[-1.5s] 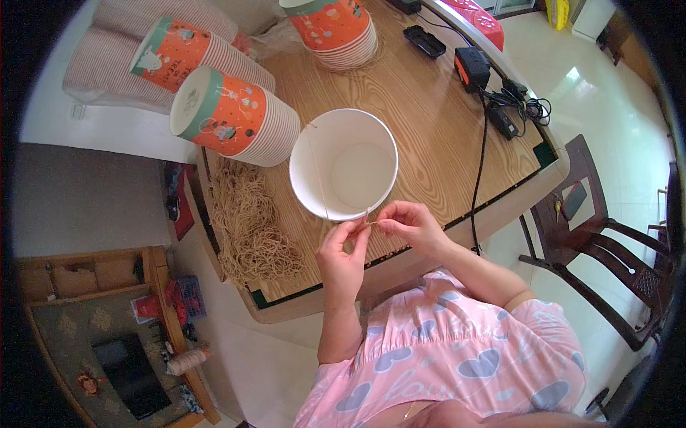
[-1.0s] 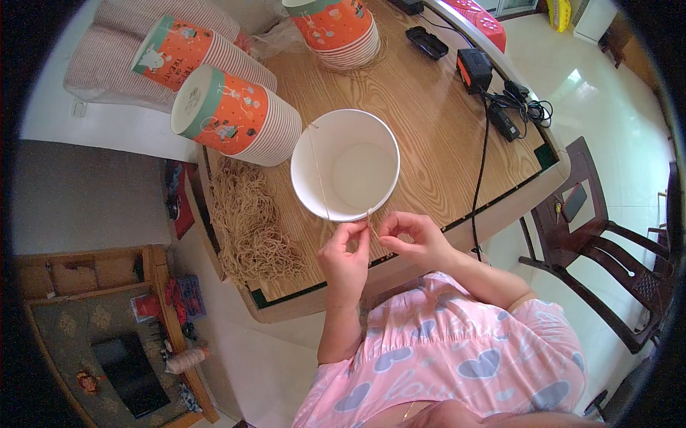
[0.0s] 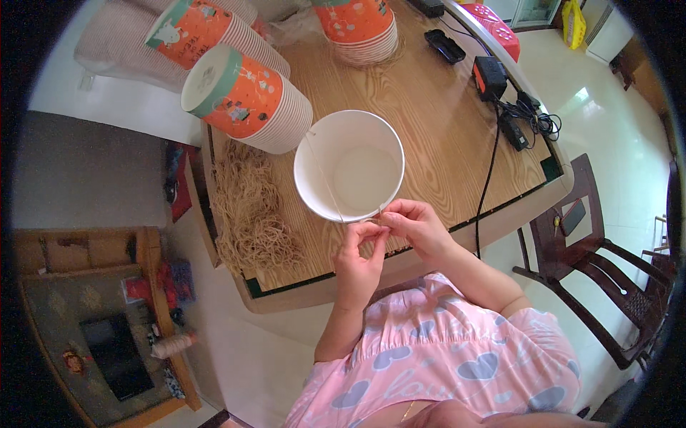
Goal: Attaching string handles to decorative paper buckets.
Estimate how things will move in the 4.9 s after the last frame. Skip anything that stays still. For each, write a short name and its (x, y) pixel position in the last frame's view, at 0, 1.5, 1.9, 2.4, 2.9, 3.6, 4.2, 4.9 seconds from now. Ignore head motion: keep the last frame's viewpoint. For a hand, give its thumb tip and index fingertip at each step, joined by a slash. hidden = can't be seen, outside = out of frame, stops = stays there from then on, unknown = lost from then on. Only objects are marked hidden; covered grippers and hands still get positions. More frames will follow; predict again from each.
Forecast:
orange Halloween paper bucket: (349, 166) (364, 159) (363, 158) (362, 157) (361, 156) (356, 158) stops
piece of tan twine: (333, 197) (335, 190) (334, 189) (331, 188) (331, 192) (328, 191) (326, 188) (319, 192)
left hand: (384, 232)/(376, 227) (384, 224)/(380, 218) (384, 220)/(380, 215) (374, 220)/(369, 214) (374, 219)/(371, 217) (375, 224)/(372, 221) (386, 219)/(380, 210) (369, 220)/(365, 219)
right hand: (386, 215)/(379, 215) (389, 227)/(390, 223) (390, 233)/(395, 229) (392, 222)/(392, 218) (395, 218)/(389, 212) (387, 221)/(391, 212) (392, 209)/(391, 210) (405, 190)/(403, 194)

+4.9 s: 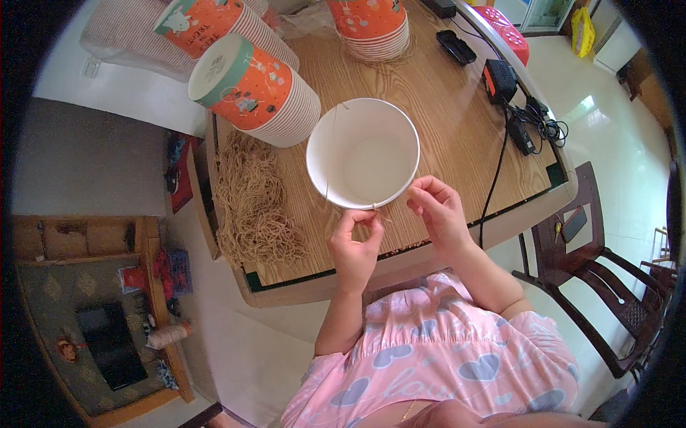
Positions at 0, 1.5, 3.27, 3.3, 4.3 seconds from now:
left hand: (376, 217)/(372, 216) (383, 220)/(380, 214) (386, 224)/(384, 222) (387, 222)/(386, 219) (388, 214)/(385, 208)
right hand: (414, 189)/(412, 192) (397, 199)/(392, 202) (393, 198)/(389, 198) stops

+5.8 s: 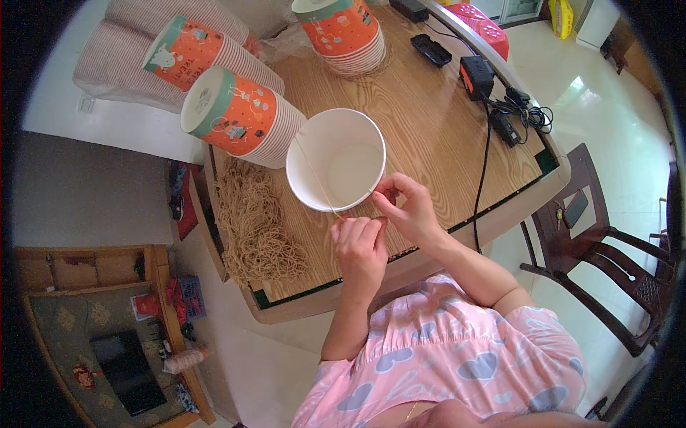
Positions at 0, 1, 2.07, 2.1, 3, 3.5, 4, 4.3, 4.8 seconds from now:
orange Halloween paper bucket: (336, 159) (345, 158) (367, 151) (362, 153) (372, 147) (368, 146) (357, 164) (330, 230) (328, 229)
piece of tan twine: (327, 200) (322, 195) (335, 167) (332, 166) (365, 180) (355, 188) (339, 136) (317, 196) (304, 212)
left hand: (384, 225)/(380, 224) (378, 221)/(373, 215) (341, 225)/(320, 214) (347, 226)/(326, 215) (375, 190)/(370, 188) (365, 184)/(356, 179) (319, 210)/(305, 201) (305, 227)/(288, 216) (330, 230)/(292, 200)
right hand: (375, 197)/(377, 193) (388, 205)/(385, 196) (340, 171)/(340, 163) (336, 174)/(337, 164) (357, 179)/(362, 176) (349, 198)/(352, 196) (350, 131)/(352, 128) (324, 184)/(335, 183) (306, 209)/(315, 207)

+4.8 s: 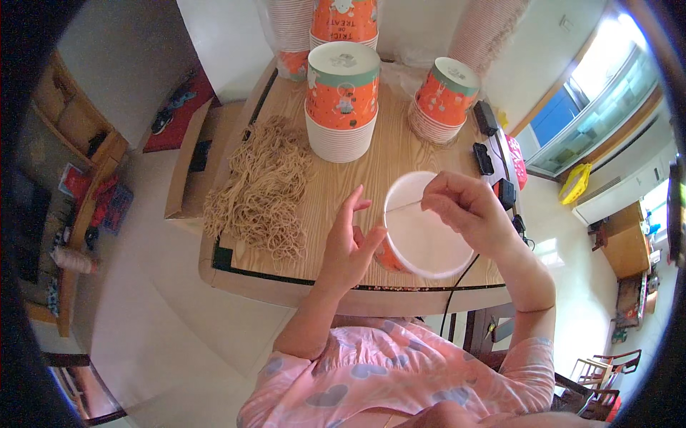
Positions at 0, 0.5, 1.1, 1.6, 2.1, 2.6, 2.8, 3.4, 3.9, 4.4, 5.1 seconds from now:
orange Halloween paper bucket: (427, 226) (420, 223) (420, 211) (480, 54) (468, 56) (453, 75) (450, 78) (448, 82) stops
piece of tan twine: (416, 203) (457, 191) (438, 216) hidden hidden hidden hidden hidden hidden hidden hidden
left hand: (392, 231)/(355, 189) (369, 226)/(368, 216) (370, 232)/(378, 196) (374, 208)/(364, 183) (382, 221)/(379, 198) (387, 228)/(384, 208) (387, 229)/(385, 210) (388, 230)/(387, 214) (388, 230)/(387, 213) (388, 231)/(387, 215) (376, 224)/(375, 209)
right hand: (425, 202)/(423, 206) (457, 171)/(453, 178) (466, 201)/(458, 170) (534, 84)/(535, 53) (499, 73)/(496, 50) (481, 89)/(478, 68) (477, 94)/(473, 72) (473, 98)/(467, 74) (471, 102)/(466, 79) (458, 118)/(464, 81) (416, 128)/(411, 111)

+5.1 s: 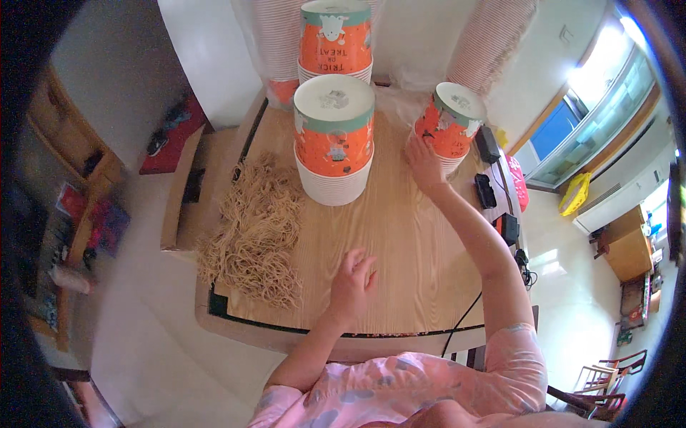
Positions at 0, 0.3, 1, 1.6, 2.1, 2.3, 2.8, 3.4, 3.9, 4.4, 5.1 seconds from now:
orange Halloween paper bucket: (334, 125) (334, 125) (334, 126) (330, 122) (335, 89) (340, 116) (385, 295) stops
left hand: (374, 273)/(372, 258) (339, 252)/(336, 238) (295, 162)/(293, 163) (290, 159)/(289, 163) (283, 134)/(283, 136) (276, 133)/(275, 128) (333, 259)/(352, 266) (308, 315)/(311, 310) (325, 308)/(327, 302) (318, 305)/(319, 299) (246, 266)/(242, 265)
right hand: (414, 161)/(409, 143) (408, 179)/(406, 170) (375, 151)/(372, 155) (374, 149)/(370, 154) (380, 118)/(377, 103) (414, 109)/(399, 92) (426, 274)/(410, 268) (405, 424)/(389, 422) outside/(302, 424) (297, 422)/(301, 413) (398, 405)/(380, 402)

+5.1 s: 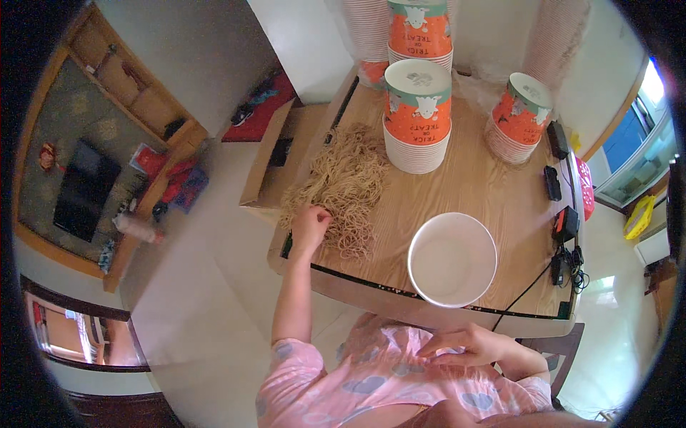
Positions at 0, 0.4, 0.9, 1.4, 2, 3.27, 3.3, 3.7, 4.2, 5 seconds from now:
piece of tan twine: (324, 216) (332, 208) (302, 151) (245, 174) (422, 288) (430, 307) (431, 308) (400, 282) (440, 288) (473, 267)
left hand: (327, 217)/(324, 216) (333, 216)/(330, 214) (268, 112)/(271, 114) (134, 29)/(124, 26) (418, 281)/(417, 277) (426, 316)/(433, 309) (426, 317)/(434, 311) (305, 236)/(307, 232) (447, 297)/(453, 257) (446, 264)/(468, 235)
right hand: (438, 363)/(422, 355) (474, 336)/(467, 330) (473, 318)/(469, 313) (492, 316)/(487, 313) (444, 304)/(446, 289) (453, 321)/(453, 307) (444, 324)/(442, 310) (482, 317)/(488, 310) (450, 304)/(454, 294) (474, 275)/(479, 272)

